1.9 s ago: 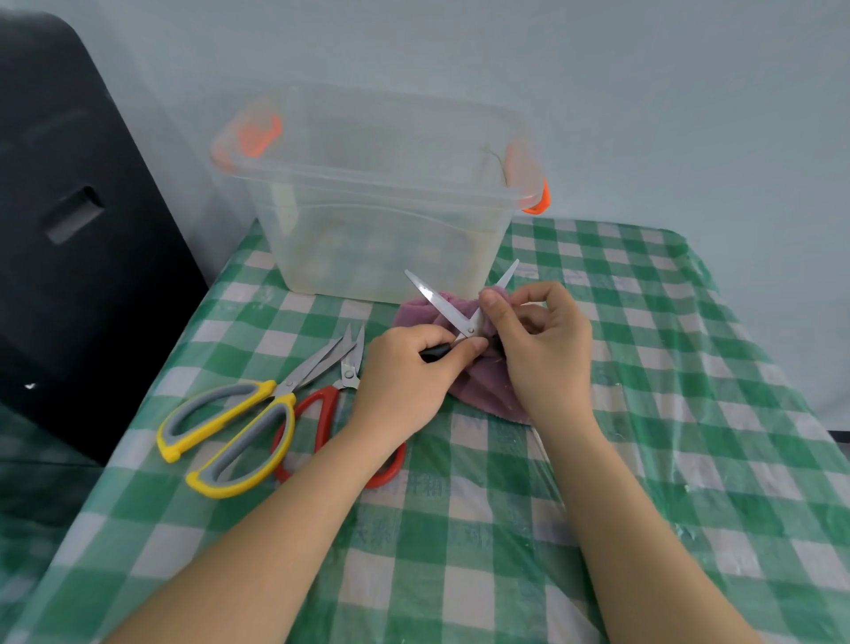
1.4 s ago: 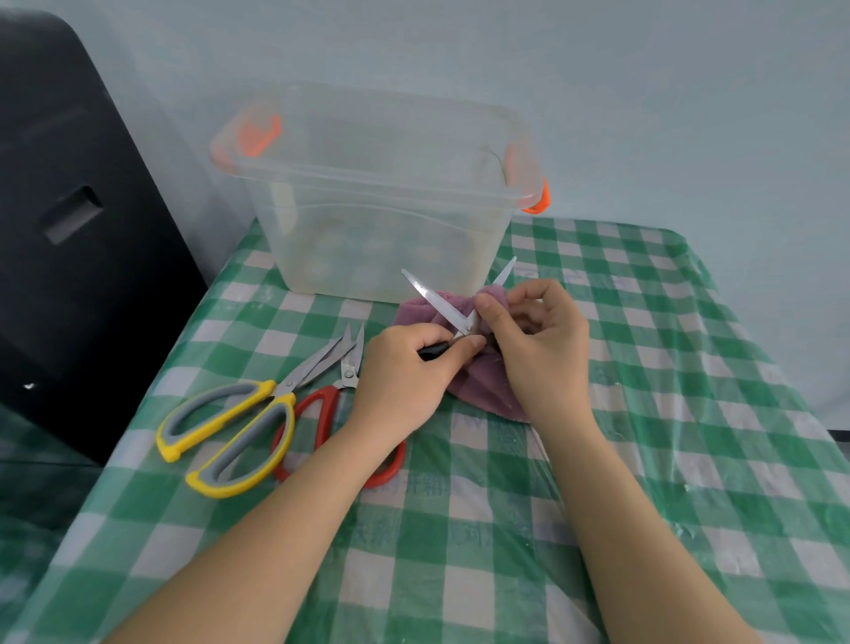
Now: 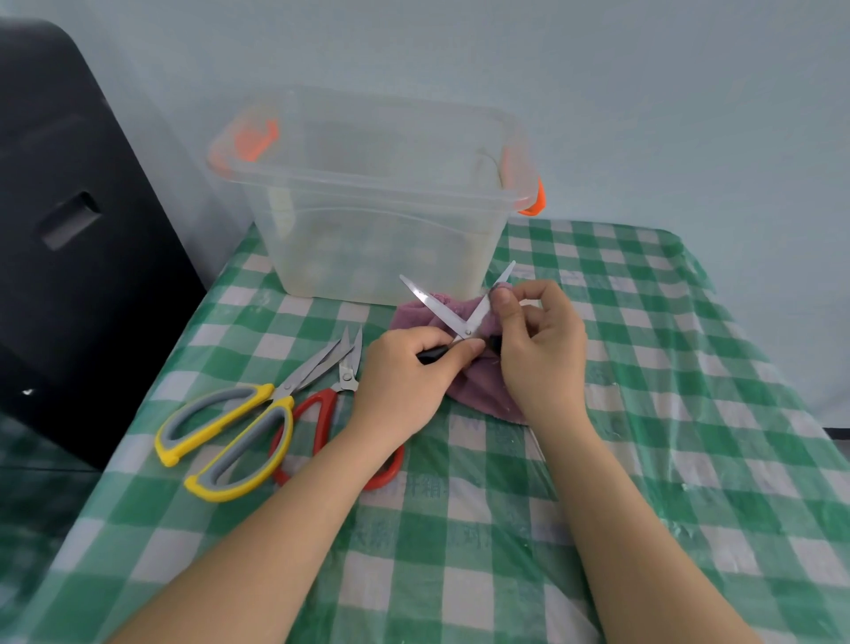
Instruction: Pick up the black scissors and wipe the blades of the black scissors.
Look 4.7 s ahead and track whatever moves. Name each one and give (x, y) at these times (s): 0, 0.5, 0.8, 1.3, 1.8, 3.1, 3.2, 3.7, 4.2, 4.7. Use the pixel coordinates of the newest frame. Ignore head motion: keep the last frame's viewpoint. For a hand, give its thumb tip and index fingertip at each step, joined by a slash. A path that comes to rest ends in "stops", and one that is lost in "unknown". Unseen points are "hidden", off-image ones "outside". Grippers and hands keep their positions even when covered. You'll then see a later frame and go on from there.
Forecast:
black-handled scissors: (466, 336) (463, 332) (462, 330) (459, 327) (461, 324) (423, 298) (421, 300) (447, 314) (439, 300) (430, 296)
purple cloth: (478, 361) (477, 360) (483, 354) (501, 341) (498, 343) (492, 356) (493, 356) (510, 327) (512, 259) (510, 208)
left hand: (479, 339)/(477, 357) (476, 334)/(474, 351) (476, 333)/(473, 356) (476, 332)/(472, 357) (476, 329)/(475, 351) (436, 302)/(438, 327) (434, 300)/(436, 329) (467, 321)/(458, 351) (450, 311)/(450, 339) (437, 304)/(439, 332)
right hand: (502, 286)/(503, 310) (489, 294)/(500, 311) (533, 286)/(517, 297) (576, 281)/(560, 290) (559, 280)/(546, 257) (514, 342)/(491, 313) (506, 326)/(503, 326) (526, 276)/(540, 289) (552, 145)/(557, 143) (565, 52)/(554, 57)

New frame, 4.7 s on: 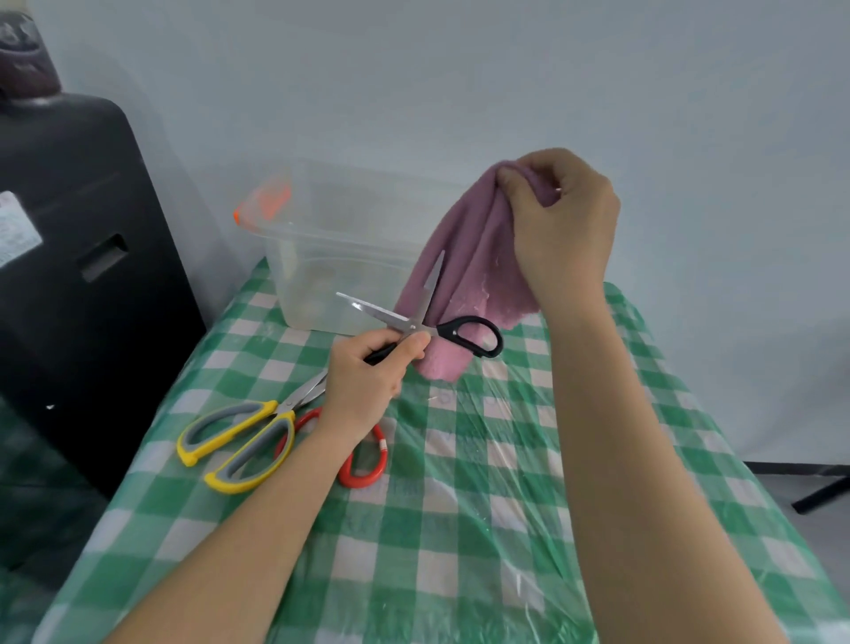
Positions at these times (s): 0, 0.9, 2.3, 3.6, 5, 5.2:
black-handled scissors: (414, 329) (434, 347) (437, 361) stops
purple cloth: (475, 266) (456, 357) (447, 374) (453, 372) stops
left hand: (420, 335)/(421, 358) (445, 353)/(442, 374) (446, 366)/(442, 385) stops
right hand: (512, 165)/(505, 167) (477, 291)/(463, 316) (452, 323)/(469, 323) (468, 327)/(481, 317) (478, 321)/(488, 310) (458, 325)/(474, 321)

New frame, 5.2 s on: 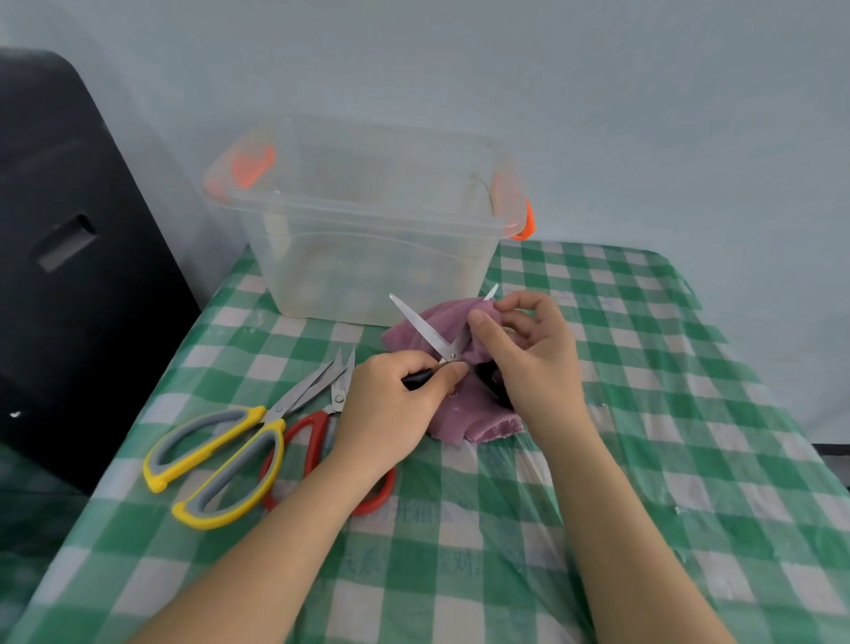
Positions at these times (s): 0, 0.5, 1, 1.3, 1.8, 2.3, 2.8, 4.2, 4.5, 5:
right hand: (475, 313)/(494, 307) (501, 308)/(505, 310) (496, 312)/(509, 301) (476, 314)/(505, 300) (474, 314)/(500, 292) (484, 307)/(492, 315) (514, 298)/(514, 304) (482, 319)/(485, 302) (496, 309)/(499, 302) (473, 319)/(480, 300)

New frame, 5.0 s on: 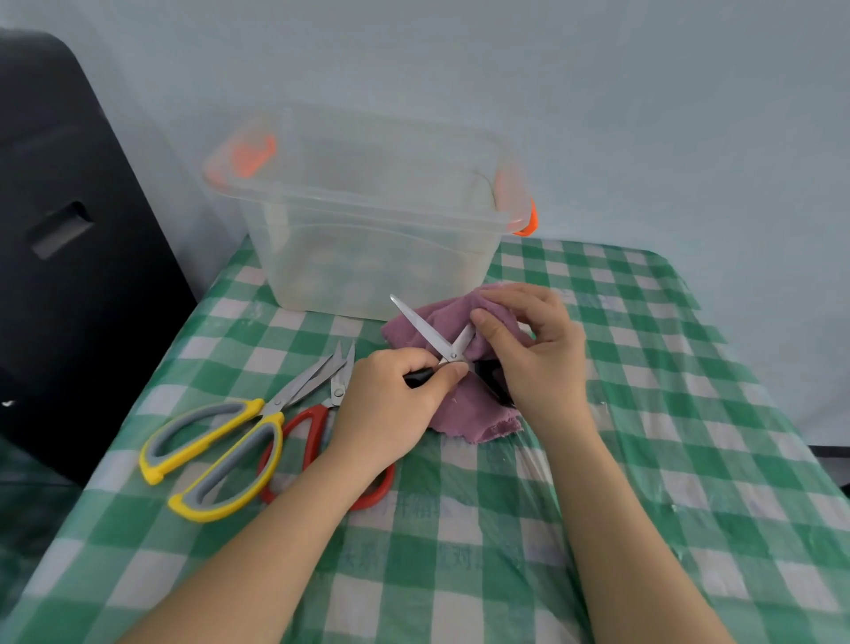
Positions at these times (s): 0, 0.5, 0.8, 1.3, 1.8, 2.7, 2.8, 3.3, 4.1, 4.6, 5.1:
purple cloth: (471, 360) (480, 352) (474, 357) (473, 356) (475, 352) (473, 358) (476, 359) (475, 354) (482, 354) (476, 357) (490, 350)
right hand: (474, 313)/(482, 295) (527, 290)/(528, 286) (493, 306)/(497, 294) (484, 311)/(489, 289) (495, 305)/(503, 285) (489, 311)/(490, 297) (502, 305)/(500, 293) (495, 310)/(497, 292) (522, 298)/(525, 287) (500, 310)/(500, 297) (551, 286)/(552, 285)

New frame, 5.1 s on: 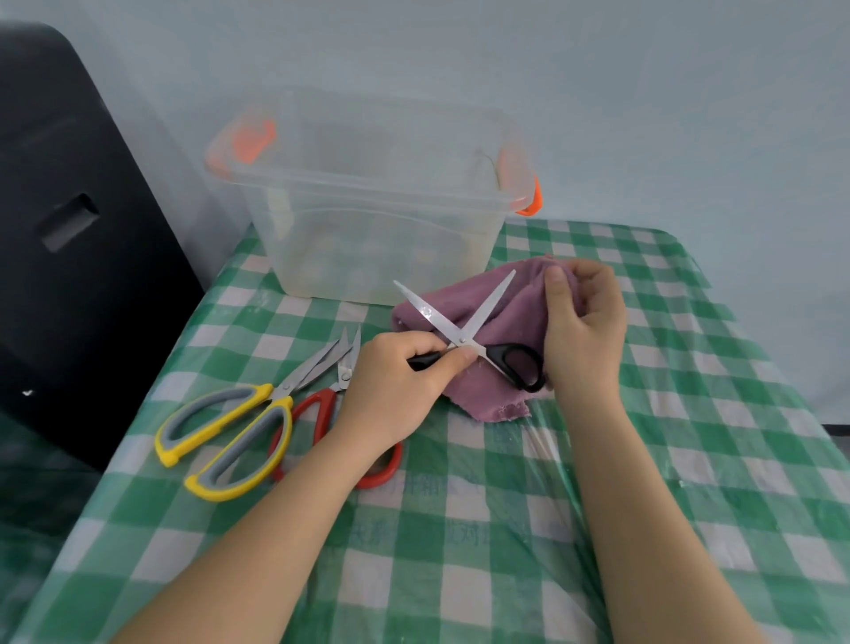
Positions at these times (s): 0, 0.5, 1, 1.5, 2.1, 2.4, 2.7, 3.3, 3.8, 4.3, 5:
black-handled scissors: (462, 341) (465, 346) (439, 330) (456, 342) (448, 336) (459, 341) (463, 346) (429, 308) (445, 284) (446, 290) (398, 290)
purple cloth: (495, 332) (489, 334) (468, 354) (476, 347) (471, 346) (476, 346) (498, 335) (486, 354) (490, 351) (492, 350) (481, 356)
left hand: (477, 344)/(468, 369) (482, 349)/(470, 371) (450, 336)/(442, 374) (467, 348)/(450, 381) (459, 339)/(451, 372) (472, 345)/(458, 378) (477, 349)/(465, 380) (439, 312)/(435, 347) (410, 313)/(434, 292) (319, 259)/(418, 293) (381, 277)/(392, 298)
right hand: (556, 265)/(557, 264) (521, 276)/(525, 268) (454, 331)/(439, 321) (496, 304)/(485, 280) (468, 317)/(461, 308) (485, 303)/(479, 289) (563, 273)/(554, 277) (491, 295)/(494, 296) (511, 288)/(522, 295) (512, 284)/(531, 303) (485, 293)/(476, 305)

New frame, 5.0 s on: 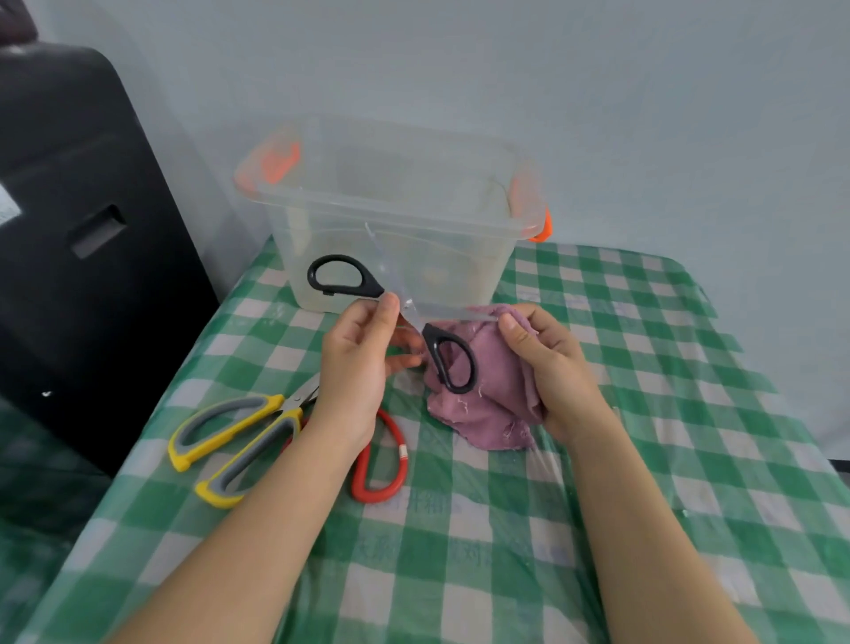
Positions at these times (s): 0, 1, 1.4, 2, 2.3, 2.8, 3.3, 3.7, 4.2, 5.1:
black-handled scissors: (410, 308) (450, 298) (464, 332) (445, 343) (441, 350) (449, 341) (454, 342) (457, 340) (460, 344) (462, 344)
purple cloth: (489, 376) (485, 338) (489, 363) (481, 369) (479, 378) (479, 377) (474, 379) (483, 375) stops
left hand: (394, 296)/(404, 316) (438, 282)/(444, 306) (456, 312)/(462, 337) (433, 313)/(436, 347) (428, 324)/(444, 348) (446, 343)/(455, 334) (454, 344)/(457, 325) (458, 353)/(467, 320) (463, 362)/(457, 316) (464, 365)/(474, 325)
right hand: (494, 315)/(485, 326) (493, 253)/(487, 278) (483, 282)/(472, 304) (486, 331)/(487, 343) (472, 343)/(476, 347) (478, 330)/(480, 340) (454, 338)/(482, 324) (488, 327)/(476, 326) (455, 339)/(468, 334) (470, 348)/(467, 335)

